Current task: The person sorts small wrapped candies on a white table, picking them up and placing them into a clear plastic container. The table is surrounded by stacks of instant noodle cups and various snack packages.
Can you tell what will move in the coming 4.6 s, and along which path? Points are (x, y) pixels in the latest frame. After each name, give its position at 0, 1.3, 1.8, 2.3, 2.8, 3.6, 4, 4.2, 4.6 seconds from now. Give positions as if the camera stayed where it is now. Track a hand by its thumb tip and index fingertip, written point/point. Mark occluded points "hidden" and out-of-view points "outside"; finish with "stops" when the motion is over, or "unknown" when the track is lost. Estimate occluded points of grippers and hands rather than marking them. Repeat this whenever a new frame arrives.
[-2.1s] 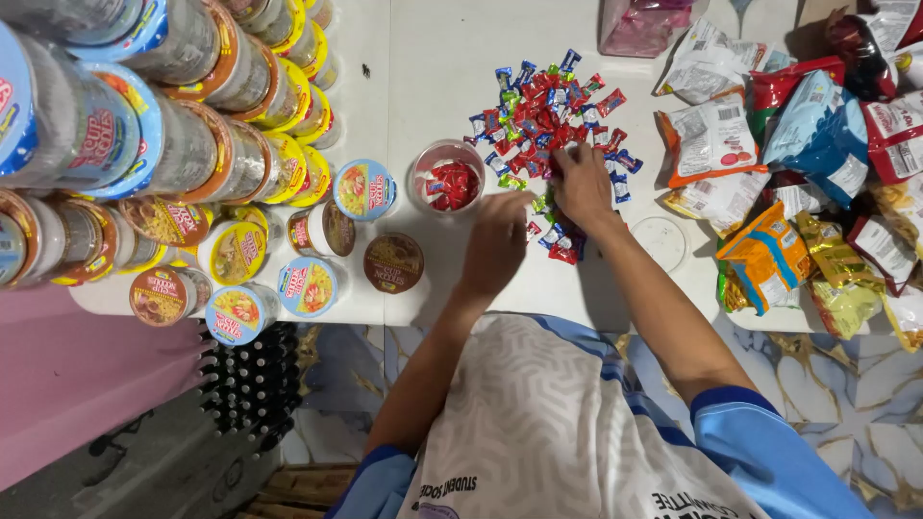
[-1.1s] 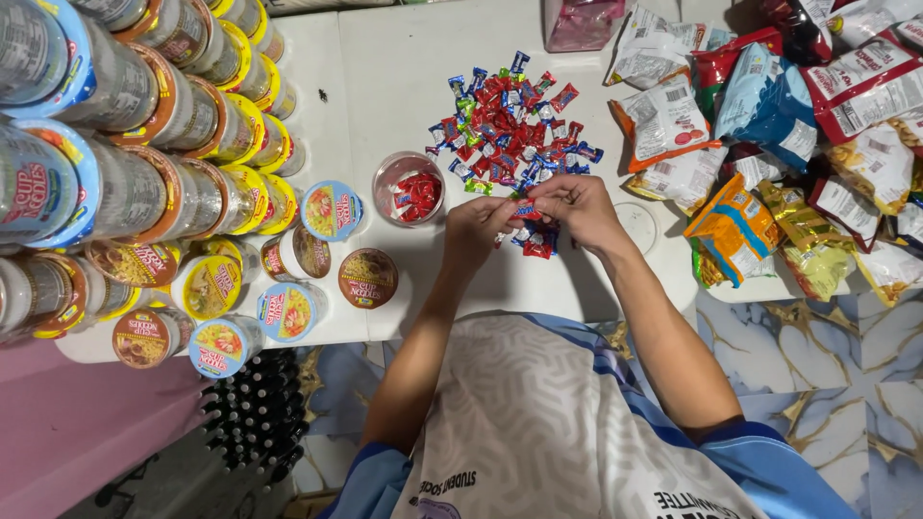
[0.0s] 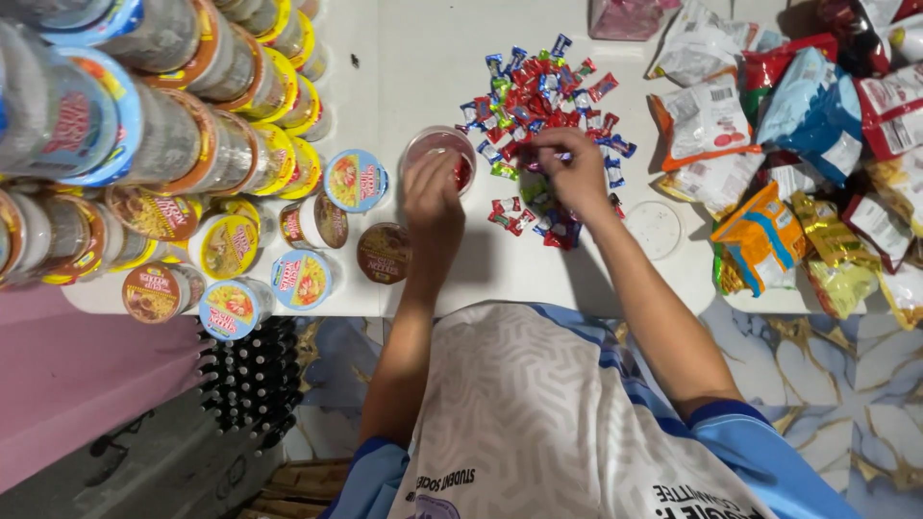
red candy with blue label: hidden (558, 175) (476, 169) hidden hidden hidden hidden hidden hidden
red candy with blue label: hidden hidden hidden hidden hidden (548, 183) (503, 171) (478, 170) (444, 166)
left hand: (443, 173)/(456, 159) (544, 166)/(551, 160) (455, 166)/(466, 156) (442, 169)/(443, 150) (583, 203)/(588, 197) (534, 182)/(539, 182) (483, 167)/(493, 166) (458, 166)/(469, 165) (421, 165)/(421, 163)
right hand: (543, 151)/(536, 142) (578, 173)/(576, 162) (495, 163)/(488, 153) (517, 164)/(504, 158) (623, 210)/(636, 204) (563, 174)/(563, 174) (526, 160)/(525, 157) (500, 156)/(498, 156) (463, 159)/(461, 157)

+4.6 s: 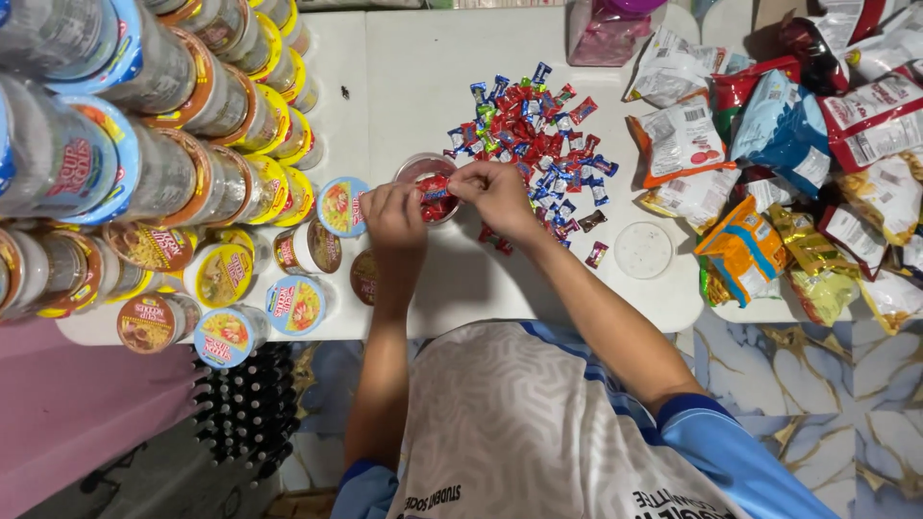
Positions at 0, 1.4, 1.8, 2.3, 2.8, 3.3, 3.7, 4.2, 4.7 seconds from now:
red candy with blue label: hidden (524, 194) (500, 192) (449, 188) hidden hidden hidden hidden hidden
left hand: (412, 191)/(412, 189) (519, 198)/(518, 195) (487, 187)/(494, 182) (430, 188)/(440, 181) (462, 190)/(465, 176) (549, 214)/(557, 206) (549, 212)/(551, 198) (543, 191)/(543, 194) (515, 182)/(523, 181)
right hand: (452, 185)/(451, 183) (535, 203)/(533, 178) (518, 187)/(510, 172) (464, 182)/(456, 167) (505, 167)/(500, 157) (574, 188)/(572, 178) (564, 195)/(570, 170) (551, 182)/(560, 178) (552, 178)/(555, 179)

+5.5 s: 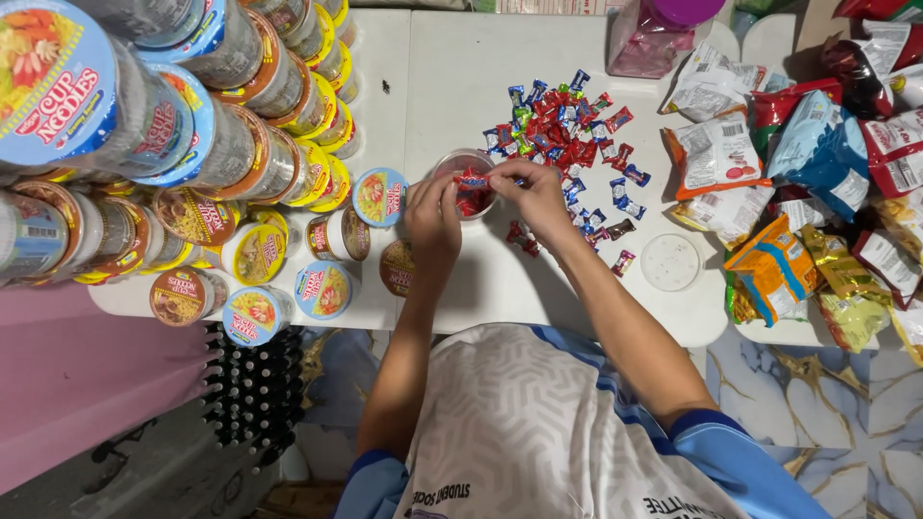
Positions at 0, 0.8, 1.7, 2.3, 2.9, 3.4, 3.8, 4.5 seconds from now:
red candy with blue label: hidden hidden (561, 188) (496, 184) hidden hidden hidden hidden
red candy with blue label: hidden hidden hidden hidden hidden (582, 194) (593, 198) (541, 192)
left hand: (450, 185)/(451, 177) (558, 210)/(566, 194) (545, 183)/(551, 178) (474, 183)/(482, 177) (524, 192)/(530, 181) (583, 204)/(575, 184) (586, 189)/(586, 185) (520, 184)/(528, 178)
right hand: (493, 180)/(489, 176) (572, 199)/(574, 184) (579, 182)/(573, 176) (513, 178)/(506, 173) (563, 184)/(557, 166) (594, 212)/(584, 177) (605, 195)/(604, 195) (560, 180)/(552, 179)

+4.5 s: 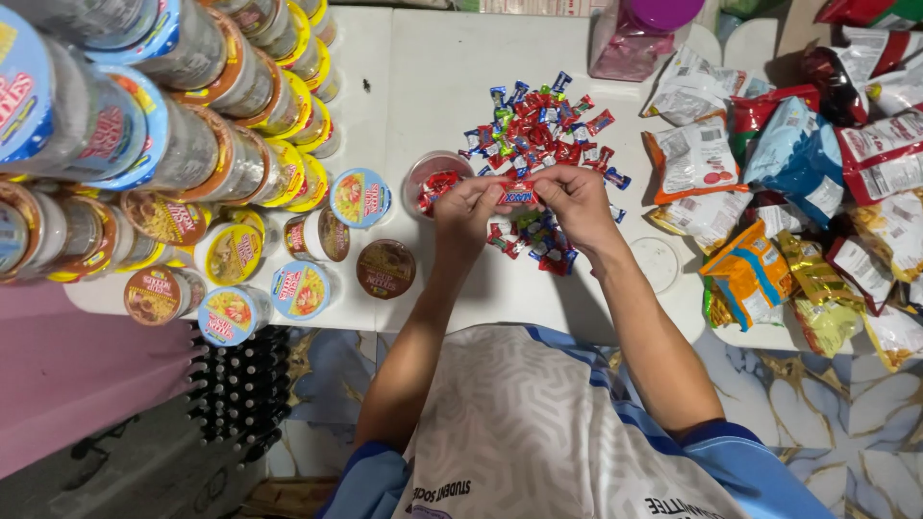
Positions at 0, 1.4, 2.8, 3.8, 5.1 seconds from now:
red candy with blue label: hidden (532, 208) (485, 194) hidden hidden
left hand: (496, 187)/(505, 181) (525, 211)/(519, 206) (470, 198)/(478, 194) (460, 191)/(461, 177) (552, 212)/(553, 211)
right hand: (536, 183)/(529, 182) (546, 214)/(546, 206) (504, 193)/(501, 176) (497, 173)/(494, 162) (579, 212)/(575, 211)

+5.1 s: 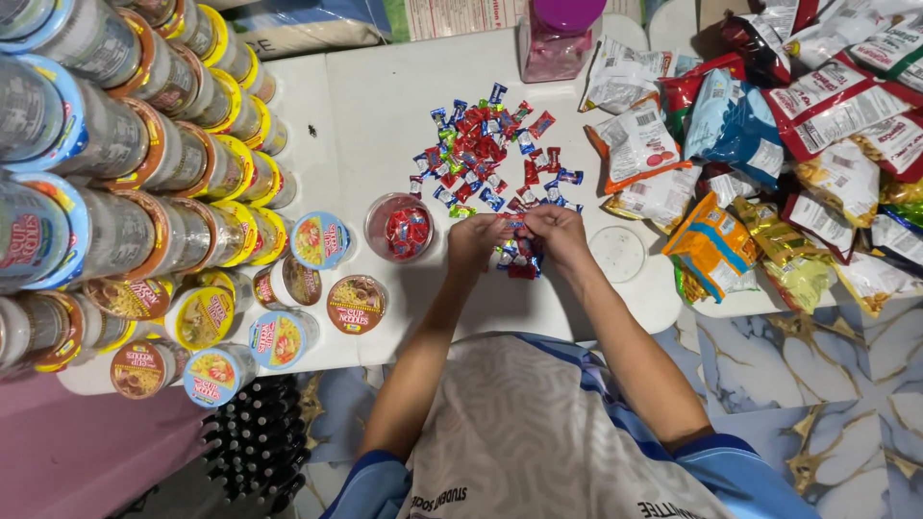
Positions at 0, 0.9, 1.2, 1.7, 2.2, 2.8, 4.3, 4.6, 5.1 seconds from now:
red candy with blue label: (516, 222) (514, 213) (515, 215) (483, 220) (404, 228) hidden hidden hidden hidden
red candy with blue label: hidden hidden hidden hidden hidden hidden (520, 193) (510, 191) (475, 204)
left hand: (502, 220)/(505, 219) (507, 217)/(499, 204) (505, 219)/(503, 214) (465, 219)/(470, 215) (381, 234)/(383, 230) (517, 205)/(521, 196) (506, 192)/(512, 186) (496, 193)/(502, 185) (458, 203)/(470, 197)
right hand: (529, 215)/(525, 215) (527, 210)/(525, 208) (529, 215)/(532, 213) (503, 216)/(499, 214) (421, 228)/(426, 230) (521, 209)/(522, 211) (532, 191)/(526, 192) (527, 183)/(520, 192) (494, 193)/(486, 200)

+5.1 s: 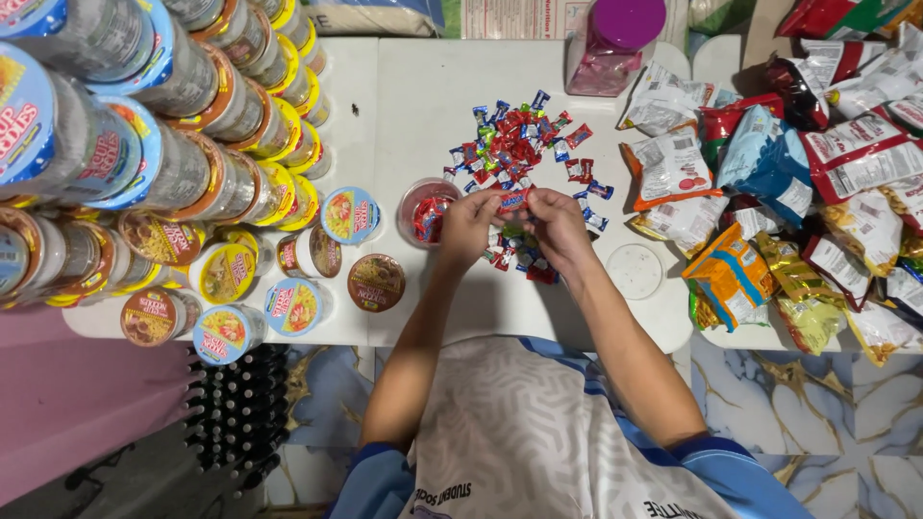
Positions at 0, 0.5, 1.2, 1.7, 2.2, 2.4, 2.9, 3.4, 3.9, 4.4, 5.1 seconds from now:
red candy with blue label: hidden hidden hidden (515, 151) (563, 163) (581, 177) (577, 189) (508, 194) hidden hidden hidden
left hand: (497, 197)/(508, 193) (431, 210)/(431, 196) (524, 187)/(527, 180) (527, 189)/(521, 183) (551, 170)/(556, 169) (563, 180)/(569, 180) (561, 189)/(568, 189) (495, 194)/(495, 193) (491, 202)/(492, 192) (529, 190)/(536, 182) (543, 168)/(544, 170)
right hand: (532, 193)/(523, 199) (471, 211)/(472, 206) (527, 139)/(526, 135) (520, 149)/(516, 139) (581, 158)/(575, 160) (597, 175)/(591, 180) (597, 188)/(589, 189) (527, 196)/(520, 199) (506, 193)/(508, 204) (538, 171)/(549, 158) (563, 178)/(559, 170)

